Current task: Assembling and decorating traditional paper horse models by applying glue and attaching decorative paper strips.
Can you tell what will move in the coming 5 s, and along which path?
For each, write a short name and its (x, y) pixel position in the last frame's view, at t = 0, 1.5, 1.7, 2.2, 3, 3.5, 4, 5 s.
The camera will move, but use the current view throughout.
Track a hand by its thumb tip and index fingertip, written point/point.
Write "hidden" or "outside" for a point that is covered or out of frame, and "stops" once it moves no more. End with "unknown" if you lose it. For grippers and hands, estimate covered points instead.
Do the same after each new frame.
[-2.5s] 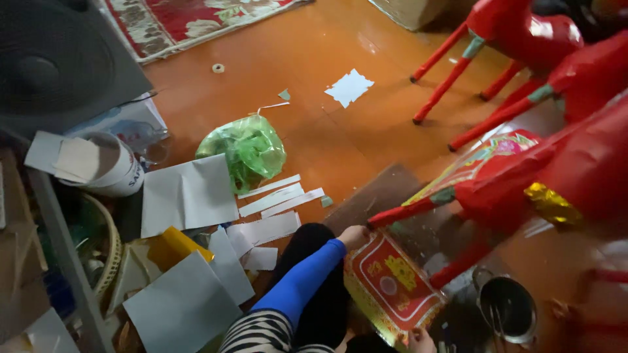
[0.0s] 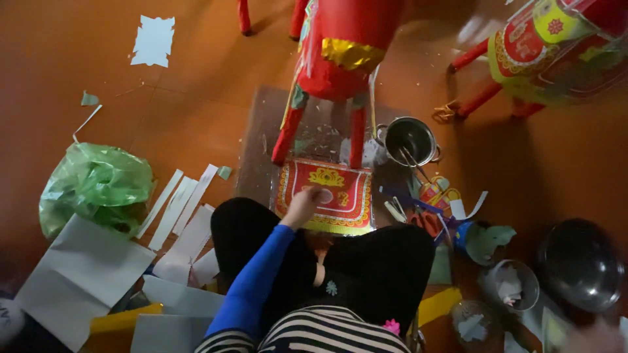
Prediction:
red paper horse with gold muzzle: (339, 54) (309, 23) (325, 16) (373, 60) stops
curved red and yellow paper with white back: hidden hidden hidden hidden hidden hidden (318, 179) (335, 183)
curved paper with white back: hidden (353, 194) (353, 194) (319, 188) (320, 185) (326, 181) (481, 239) hidden
wooden glue stick: (410, 165) (410, 165) (410, 165) (412, 141) (414, 152) (414, 152) (414, 147) (415, 136)
left hand: (325, 196)/(326, 190) (354, 91)/(356, 113) (353, 87)/(364, 101) (283, 189)/(270, 181) (279, 183)/(277, 182) (283, 182)/(279, 182) (284, 176)/(282, 168) (307, 174)/(300, 168)
right hand: (587, 297)/(596, 289) (375, 131)/(378, 123) (371, 131)/(372, 121) (409, 157)/(411, 153) (360, 194)/(366, 186) (357, 189)/(364, 195) (508, 273)/(505, 277) (422, 146)/(424, 149)

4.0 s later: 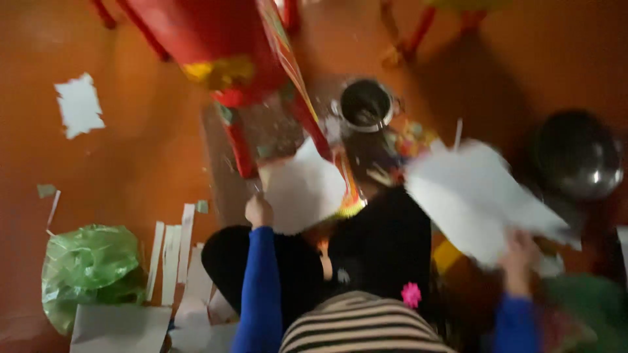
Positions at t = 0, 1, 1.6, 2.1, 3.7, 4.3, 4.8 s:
curved red and yellow paper with white back: (299, 191) (316, 191) (312, 196) (312, 198) (306, 189) (306, 189) (299, 196)
curved paper with white back: (476, 201) hidden (527, 276) stops
wooden glue stick: (383, 128) (379, 118) (362, 134) (351, 186) (273, 193) (282, 221) (362, 171)
left hand: (264, 199)/(260, 192) (286, 191)/(277, 187) (286, 208)/(268, 189) (277, 208)/(271, 192) (270, 204)/(274, 202) (263, 193)/(264, 193) (263, 209)/(263, 201)
right hand: (512, 228)/(510, 232) (389, 126)/(392, 128) (376, 158)/(369, 153) (370, 204)/(363, 195) (301, 208)/(284, 203) (314, 236)/(306, 231) (372, 172)/(372, 174)

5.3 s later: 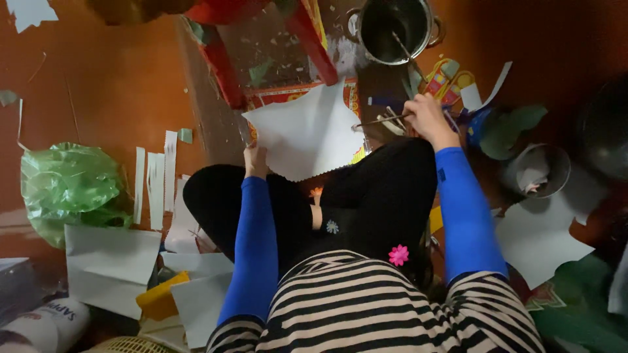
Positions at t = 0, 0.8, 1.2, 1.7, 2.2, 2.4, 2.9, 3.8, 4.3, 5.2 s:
red paper horse with gold muzzle: (226, 18) (226, 18) (226, 18) (226, 18) (226, 18) (226, 18) (226, 18) (226, 18) outside outside
curved red and yellow paper with white back: (306, 132) (317, 140) (316, 152) (323, 194) (308, 164) (289, 130) (264, 54) (312, 31) (300, 21) (278, 4)
wooden glue stick: (383, 121) (416, 55) stops
left hand: (266, 146)/(261, 136) (314, 142)/(298, 126) (279, 130)/(299, 128) (289, 130)/(302, 121) (243, 100)/(252, 100) (210, 62)/(223, 71) outside/(181, 0) outside (185, 67)/(173, 42) (258, 16)/outside
right hand: (403, 117)/(405, 114) (298, 121)/(304, 111) (313, 138)/(310, 136) (307, 197)/(293, 185) (332, 136)/(327, 129) (346, 72)/(341, 75) outside outside outside outside

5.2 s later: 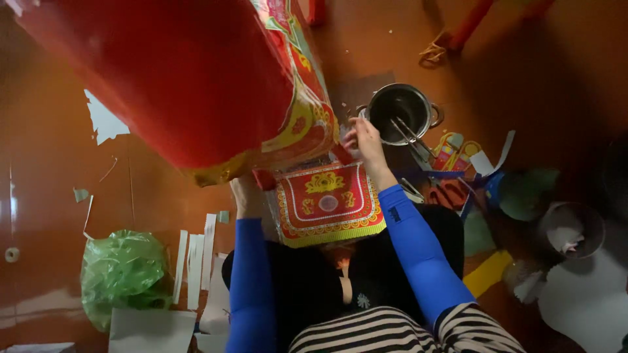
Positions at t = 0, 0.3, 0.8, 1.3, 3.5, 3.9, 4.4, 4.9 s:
red paper horse with gold muzzle: (216, 98) (221, 100) (315, 105) (319, 96) (285, 83) (258, 123) (267, 118) (267, 114)
curved red and yellow paper with white back: (294, 137) (297, 139) (296, 164) stops
wooden glue stick: (407, 140) (407, 140) hidden hidden hidden (432, 147) (368, 56) (354, 78)
left hand: (278, 147)/(266, 119) (281, 155)/(270, 128) (256, 175)/(262, 166) (262, 175)/(254, 162) (275, 215)/(276, 211) (261, 208)/(257, 189) (244, 144)/(213, 100) (250, 145)/(235, 103)
right hand: (358, 117)/(348, 117) (328, 124)/(319, 96) (359, 190)/(360, 180) (268, 229)/(262, 215) unknown

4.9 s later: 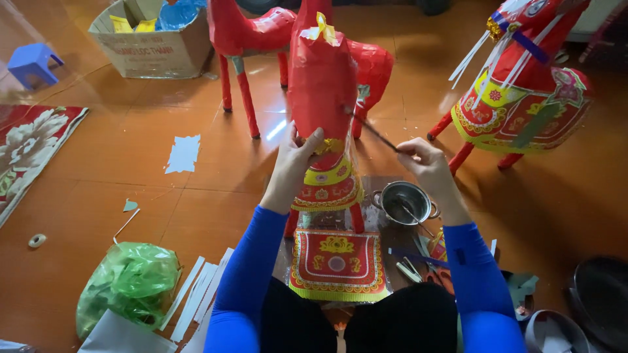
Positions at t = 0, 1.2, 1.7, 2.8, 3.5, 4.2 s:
wooden glue stick: (373, 131) (353, 96) (345, 117) hidden (349, 92) (354, 146)
left hand: (321, 130)/(309, 114) (326, 134)/(325, 122) (327, 135)/(323, 121) (321, 136)/(316, 118) (320, 135)/(315, 118) (311, 134)/(297, 113)
right hand: (398, 154)/(397, 145) (398, 88)/(396, 85) (403, 97)/(401, 99) (426, 112)/(426, 111) (397, 103)/(394, 99) (386, 163)/(382, 159)

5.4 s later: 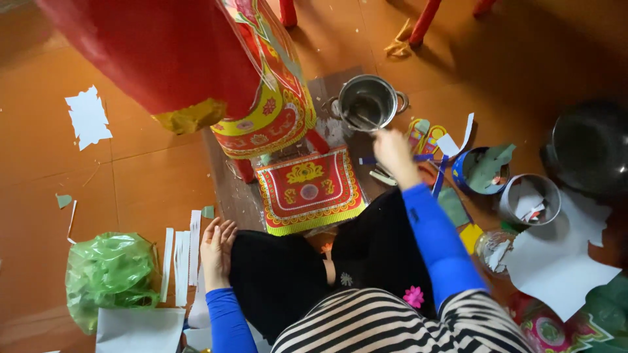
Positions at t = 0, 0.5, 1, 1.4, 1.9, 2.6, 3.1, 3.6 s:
wooden glue stick: (365, 120) (356, 142) (269, 136) (239, 148) (263, 135) (257, 136) (258, 133) (300, 84)
left hand: (216, 226)/(216, 217) (230, 219)/(233, 211) (208, 136)/(226, 112) (176, 130)/(209, 89) (169, 123)/(203, 85) (158, 129)/(195, 94) (151, 130)/(197, 98) (151, 131)/(195, 102)
right hand: (377, 141)/(373, 132) (365, 152)/(358, 150) (291, 183)/(286, 174) (272, 187)/(264, 185) (284, 182)/(274, 178) (270, 188)/(268, 183) (273, 182)/(263, 180) (300, 134)/(295, 132)

